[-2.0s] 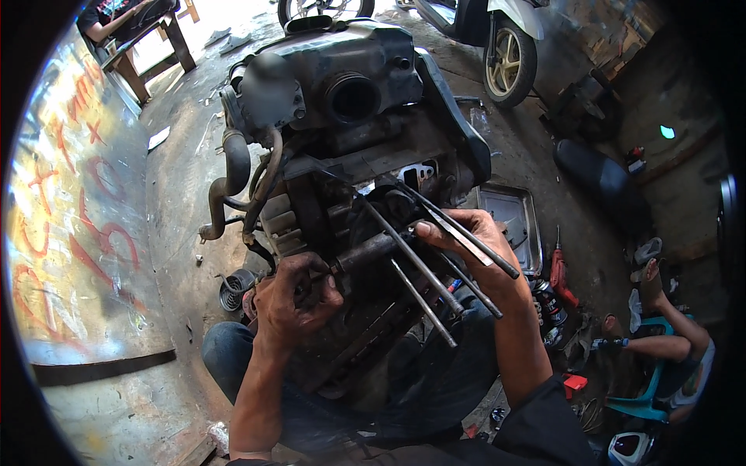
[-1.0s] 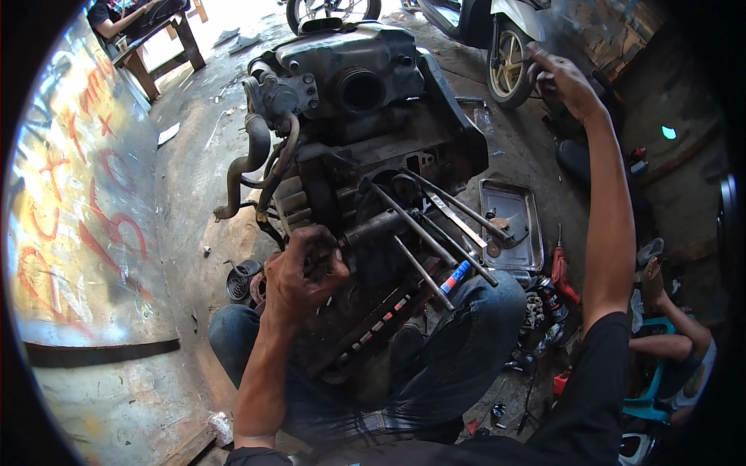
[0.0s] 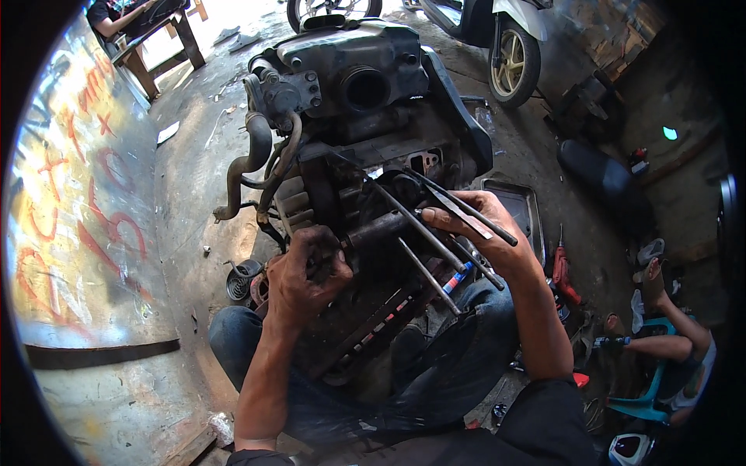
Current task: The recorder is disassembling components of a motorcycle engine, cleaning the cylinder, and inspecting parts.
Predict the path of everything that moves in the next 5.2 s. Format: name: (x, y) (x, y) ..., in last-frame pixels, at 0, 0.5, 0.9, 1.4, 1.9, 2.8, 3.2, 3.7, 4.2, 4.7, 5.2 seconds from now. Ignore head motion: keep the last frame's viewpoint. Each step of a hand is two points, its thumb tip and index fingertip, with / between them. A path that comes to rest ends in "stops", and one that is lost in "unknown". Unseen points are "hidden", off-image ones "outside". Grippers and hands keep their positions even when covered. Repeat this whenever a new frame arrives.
left hand: (333, 255)/(327, 237) (333, 257)/(326, 240) (332, 255)/(327, 237) (340, 257)/(330, 232) (341, 258)/(328, 237) (352, 252)/(337, 229) (355, 250)/(342, 223) (352, 251)/(344, 221) (355, 249)/(350, 216) (355, 246)/(352, 220) (356, 247)/(352, 222)

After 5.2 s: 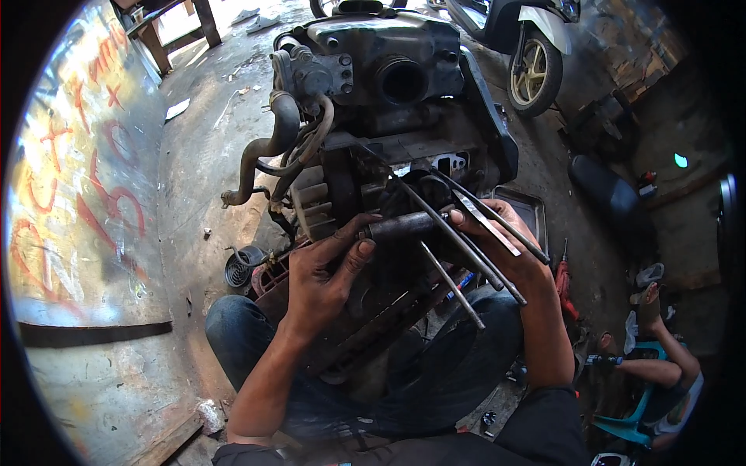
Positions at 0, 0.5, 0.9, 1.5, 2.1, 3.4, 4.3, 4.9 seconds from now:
dark threaded bolt with nut: (360, 236) (366, 236) (367, 237) (367, 237) (365, 240) (364, 242) (357, 243) (346, 250)
left hand: (374, 246)/(370, 218) (378, 245)/(375, 216) (380, 249)/(375, 218) (381, 249)/(373, 220) (381, 254)/(366, 225) (368, 254)/(368, 222) (371, 259)/(350, 225) (340, 268)/(328, 244)

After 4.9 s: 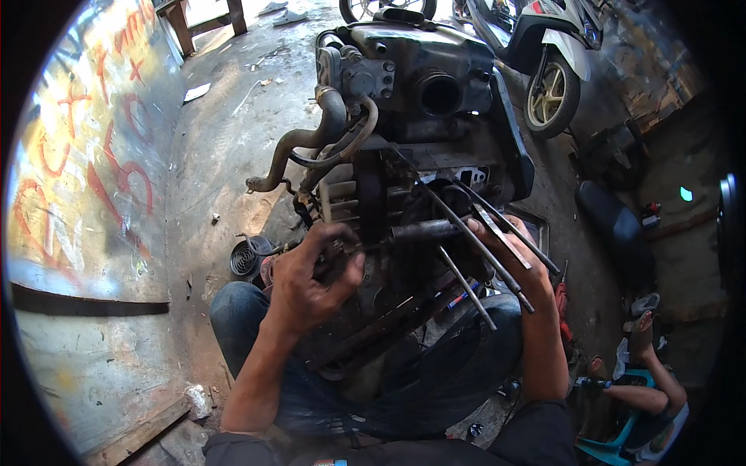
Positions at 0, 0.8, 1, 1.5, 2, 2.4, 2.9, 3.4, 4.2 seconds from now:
cylindrical steel sleeve tool: (421, 232) (420, 230) (420, 230) (428, 230) (460, 236) (463, 238) (468, 242) (452, 239) (426, 231)
dark threaded bolt with nut: (366, 247) (376, 243) (378, 242) (384, 240) (398, 241) (409, 241) (412, 244) (397, 245) (387, 237)
left hand: (358, 264)/(349, 240) (346, 333)/(328, 305) (361, 318)/(337, 281) (387, 261)/(379, 232) (389, 253)/(383, 233) (403, 249)/(410, 236) (403, 254)/(410, 239) (391, 264)/(383, 233) (394, 254)/(392, 221)
right hand: (471, 224)/(467, 230) (471, 223)/(464, 230) (469, 223)/(465, 229) (480, 222)/(476, 229) (502, 237)/(507, 225) (508, 230)/(511, 219) (514, 235)/(517, 219) (502, 231)/(503, 223) (481, 226)/(476, 229)

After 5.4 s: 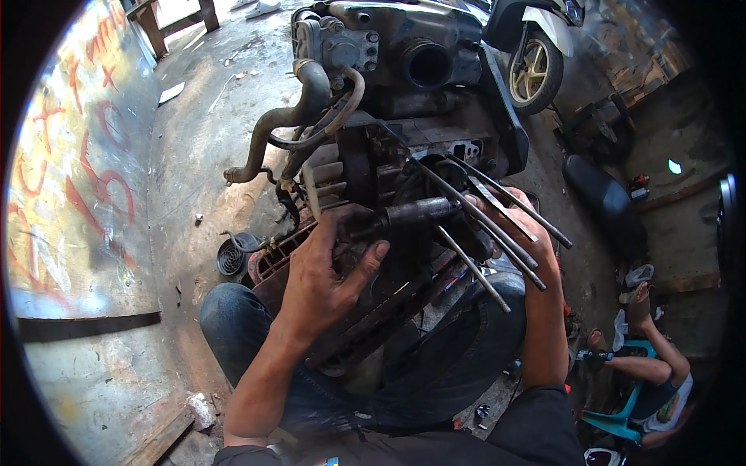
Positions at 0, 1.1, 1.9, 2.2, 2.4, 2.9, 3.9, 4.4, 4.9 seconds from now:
left hand: (380, 246)/(359, 214) (381, 243)/(380, 208) (383, 236)/(381, 202) (384, 236)/(384, 201) (386, 236)/(383, 201) (385, 237)/(380, 202) (383, 243)/(367, 213) (381, 240)/(366, 212) (367, 239)/(354, 213)

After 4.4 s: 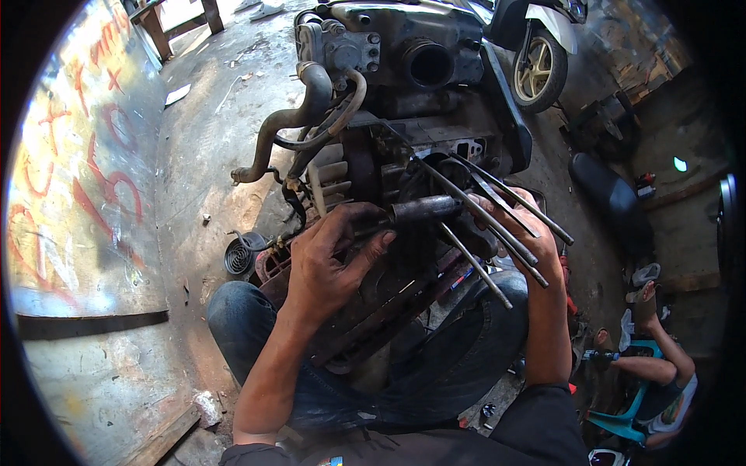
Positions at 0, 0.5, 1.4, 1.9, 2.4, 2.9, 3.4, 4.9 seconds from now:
dark threaded bolt with nut: (374, 224) (367, 227) (357, 233) (352, 236) (364, 225) stops
left hand: (386, 237)/(372, 210) (373, 237)/(359, 212) (327, 314)/(319, 289) (358, 248)/(344, 230) (375, 233)/(362, 215) (379, 229)/(368, 213) (386, 228)/(376, 212) (371, 224)/(364, 217)

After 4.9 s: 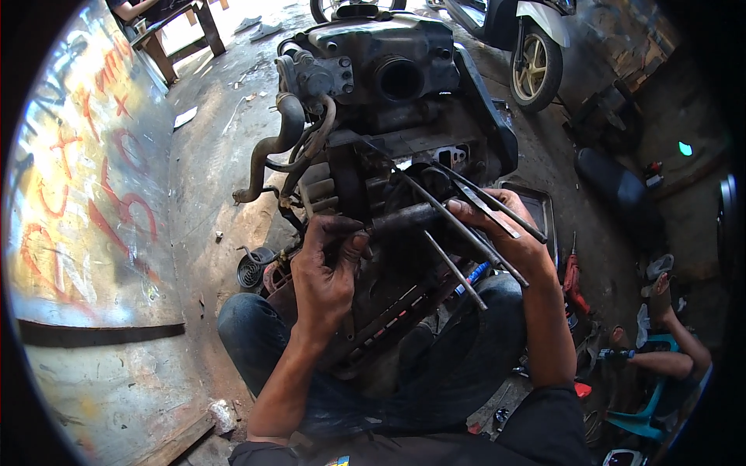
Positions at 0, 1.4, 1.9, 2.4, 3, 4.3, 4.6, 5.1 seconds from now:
cylindrical steel sleeve tool: (402, 219) (402, 218) (402, 218) (402, 218) (402, 219) (387, 220) stops
dark threaded bolt with nut: (358, 233) (356, 233) (356, 232) (359, 232) (357, 231) (335, 250) (320, 253) (287, 252)
blue tube with red and white label: (471, 278) (471, 278) (471, 278) (471, 278) (471, 278) (471, 278) (471, 278) (534, 262)
left hand: (363, 234)/(356, 228) (360, 244)/(352, 228) (364, 245)/(347, 219) (358, 231)/(352, 231) (368, 236)/(357, 223) (341, 256)/(337, 238) (330, 250)/(329, 236) (299, 247)/(301, 233)
right hand: (453, 207)/(452, 213) (452, 208)/(450, 213) (450, 208)/(449, 214) (451, 208)/(451, 215) (450, 207)/(450, 215) (551, 294)/(551, 284) (479, 282)/(494, 275) (536, 265)/(565, 256)

